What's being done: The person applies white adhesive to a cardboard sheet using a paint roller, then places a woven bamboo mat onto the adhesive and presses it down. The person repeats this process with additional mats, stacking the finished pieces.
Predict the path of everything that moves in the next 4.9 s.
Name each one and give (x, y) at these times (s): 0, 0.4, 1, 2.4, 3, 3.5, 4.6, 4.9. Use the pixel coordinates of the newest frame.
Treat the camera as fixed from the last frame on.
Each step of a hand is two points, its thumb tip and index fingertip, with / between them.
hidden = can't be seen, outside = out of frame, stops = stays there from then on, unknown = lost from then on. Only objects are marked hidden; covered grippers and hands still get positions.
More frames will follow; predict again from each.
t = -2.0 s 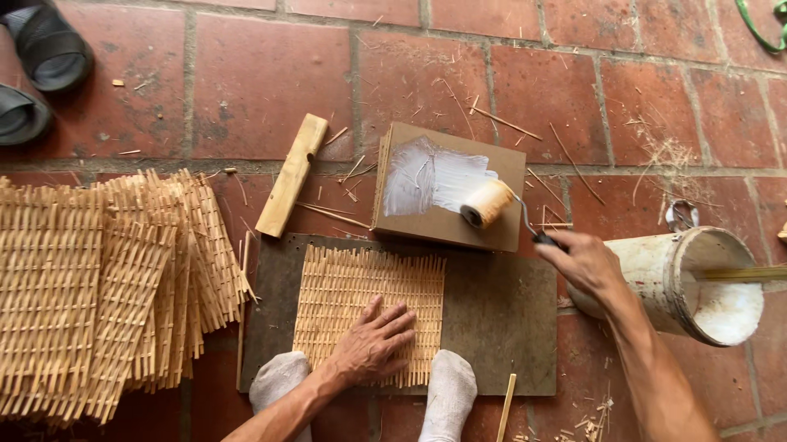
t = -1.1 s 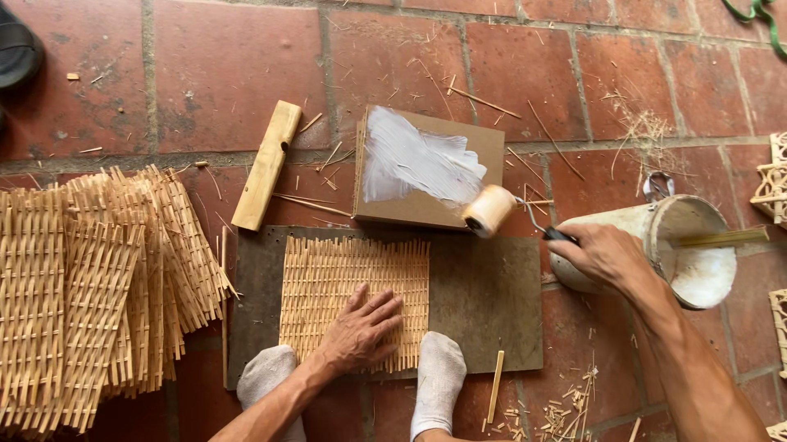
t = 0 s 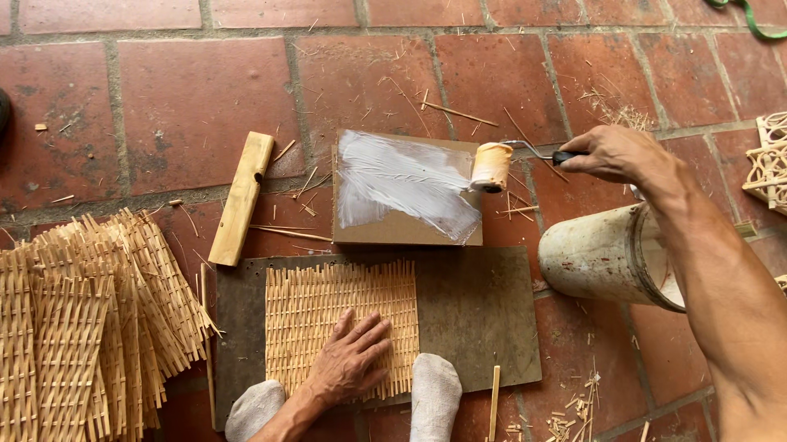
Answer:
paint roller: (496, 163) (390, 136) (489, 127) (430, 211) (477, 222) (362, 132) (366, 127) (486, 153)
right hand: (558, 167)/(559, 155) (448, 142)/(447, 126) (544, 160)/(542, 154) (495, 226)/(486, 212) (540, 237)/(534, 224) (374, 206)/(375, 203) (430, 119)/(437, 124) (547, 148)/(556, 154)

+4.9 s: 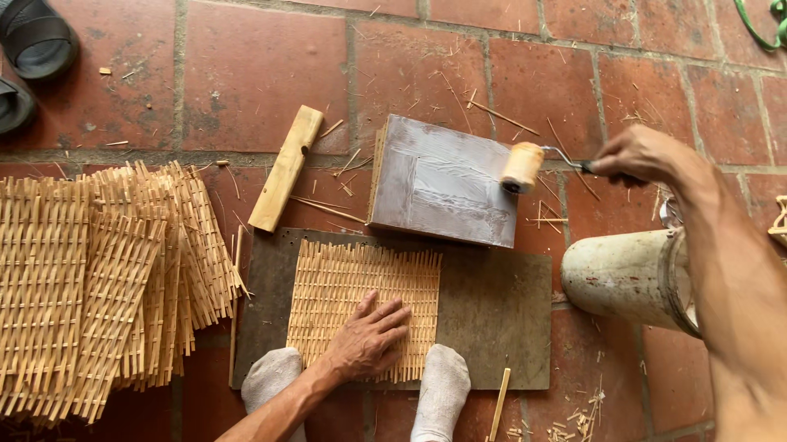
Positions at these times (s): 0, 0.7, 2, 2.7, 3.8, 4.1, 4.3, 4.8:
paint roller: (525, 163) (401, 134) (408, 175) (391, 202) (527, 145) (510, 263) (469, 244) (404, 139)
left hand: (402, 352)/(406, 328) (393, 356)/(398, 333) (398, 351)/(401, 330) (398, 345)/(404, 327) (403, 348)/(405, 329) (402, 349)/(408, 326) (401, 344)/(407, 321) (377, 333)/(380, 307)
right hand: (589, 166)/(596, 174) (464, 124)/(472, 127) (472, 176)/(476, 176) (460, 206)/(464, 199) (532, 209)/(528, 207) (524, 329)/(520, 322) (481, 318)/(477, 306) (410, 209)/(407, 218)

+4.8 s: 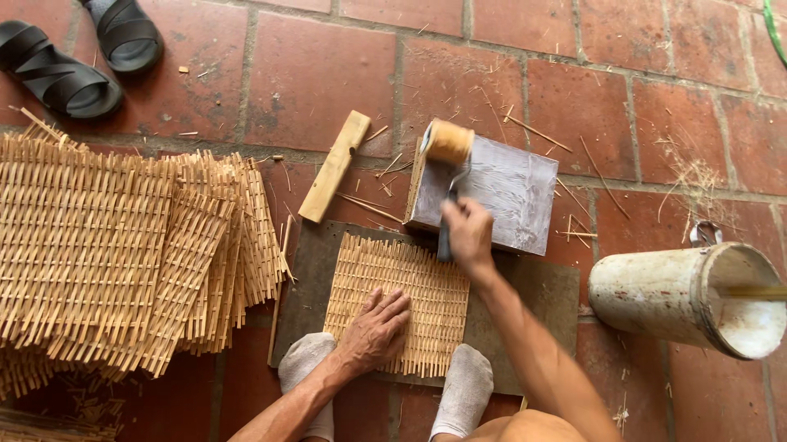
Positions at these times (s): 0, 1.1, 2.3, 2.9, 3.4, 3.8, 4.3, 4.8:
paint roller: (451, 146) (719, 324) (721, 350) stops
woven bamboo mat: (398, 304) (396, 301) (474, 253) (474, 204) (470, 205) (472, 202) (451, 241) (459, 279)
left hand: (404, 333)/(409, 308) (343, 288)/(343, 272) (328, 228)/(332, 217) (385, 197)/(381, 184) (384, 198)/(379, 185) (385, 194)/(382, 188) (362, 222)/(358, 219) (364, 270)/(364, 259)
right hand: (446, 214)/(442, 223) (661, 389)/(688, 394) (553, 282)/(554, 263) (520, 230)/(519, 222) (517, 227)/(515, 222) (517, 227)/(517, 220) (500, 278)/(500, 273) (512, 318)/(514, 310)

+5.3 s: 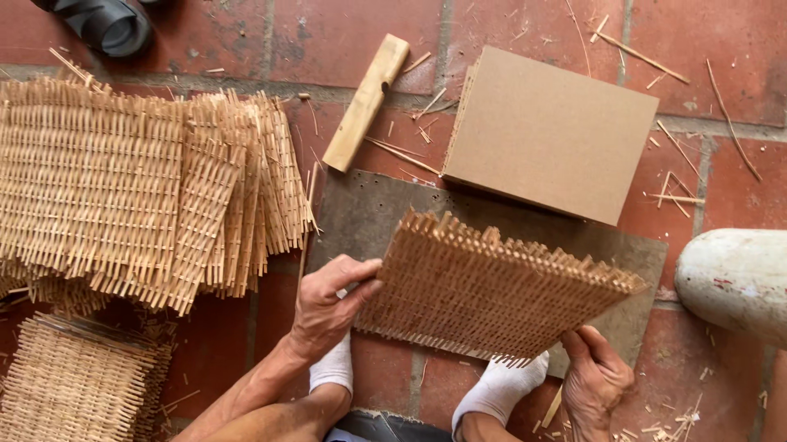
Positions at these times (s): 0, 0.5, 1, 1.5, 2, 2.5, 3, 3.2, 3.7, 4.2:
woven bamboo mat: (486, 289) (471, 296) (462, 276) (472, 252) (174, 116) (80, 388) (118, 363) (121, 360) (115, 346) (120, 340)
left hand: (380, 285)/(380, 262) (353, 283)/(353, 257) (350, 259)/(354, 237) (361, 244)/(363, 218) (26, 241)/(6, 208) outside (95, 427)/(80, 440) (102, 424)/(84, 438) (97, 405)/(90, 406) (105, 404)/(88, 408)
right hand: (570, 334)/(578, 326) (574, 346)/(583, 332) (578, 301)/(583, 280) (573, 271)/(580, 255) (357, 59)/(349, 39) (63, 331)/(61, 320) (122, 308)/(123, 292) (123, 304)/(126, 286) (117, 292)/(119, 271) (121, 285)/(125, 259)

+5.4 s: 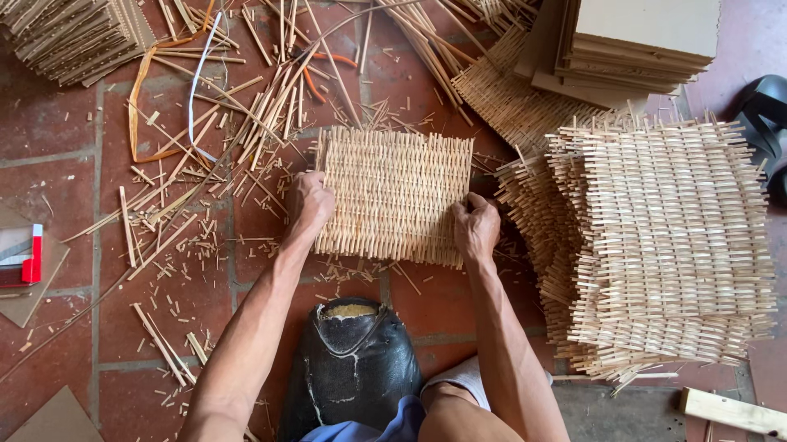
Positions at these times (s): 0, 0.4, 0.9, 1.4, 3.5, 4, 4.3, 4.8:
woven bamboo mat: (392, 196) (392, 196) (392, 197) (388, 219) stops
woven bamboo mat: (670, 223) (670, 223) (670, 223) (670, 223) hidden outside outside outside
left hand: (322, 188)/(325, 185) (345, 172)/(350, 170) (424, 206)/(409, 160) (412, 196)/(414, 167) unknown
right hand: (457, 204)/(471, 192) (456, 204)/(469, 190) (455, 207)/(471, 193) (428, 212)/(429, 176) outside outside outside outside

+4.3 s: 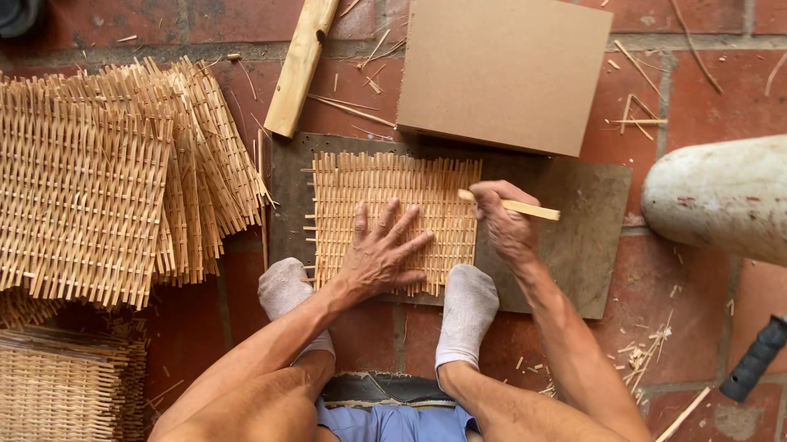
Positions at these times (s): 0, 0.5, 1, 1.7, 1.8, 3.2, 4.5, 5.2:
flat bamboo stick: (509, 205) (492, 190) (458, 177) (432, 170) (435, 171) (500, 189) (496, 244) (479, 288)
left hand: (427, 283)/(432, 231) (429, 289)/(433, 235) (432, 280)/(438, 228) (436, 278)/(440, 223) (436, 276)/(441, 222) (424, 268)/(430, 226) (409, 233)/(422, 205) (433, 244)/(442, 212)
right hand: (481, 192)/(474, 192) (469, 176)/(464, 173) (435, 165)/(429, 167) (407, 162)/(404, 163) (406, 160)/(402, 161) (478, 174)/(474, 170) (465, 243)/(461, 242) (462, 279)/(457, 283)

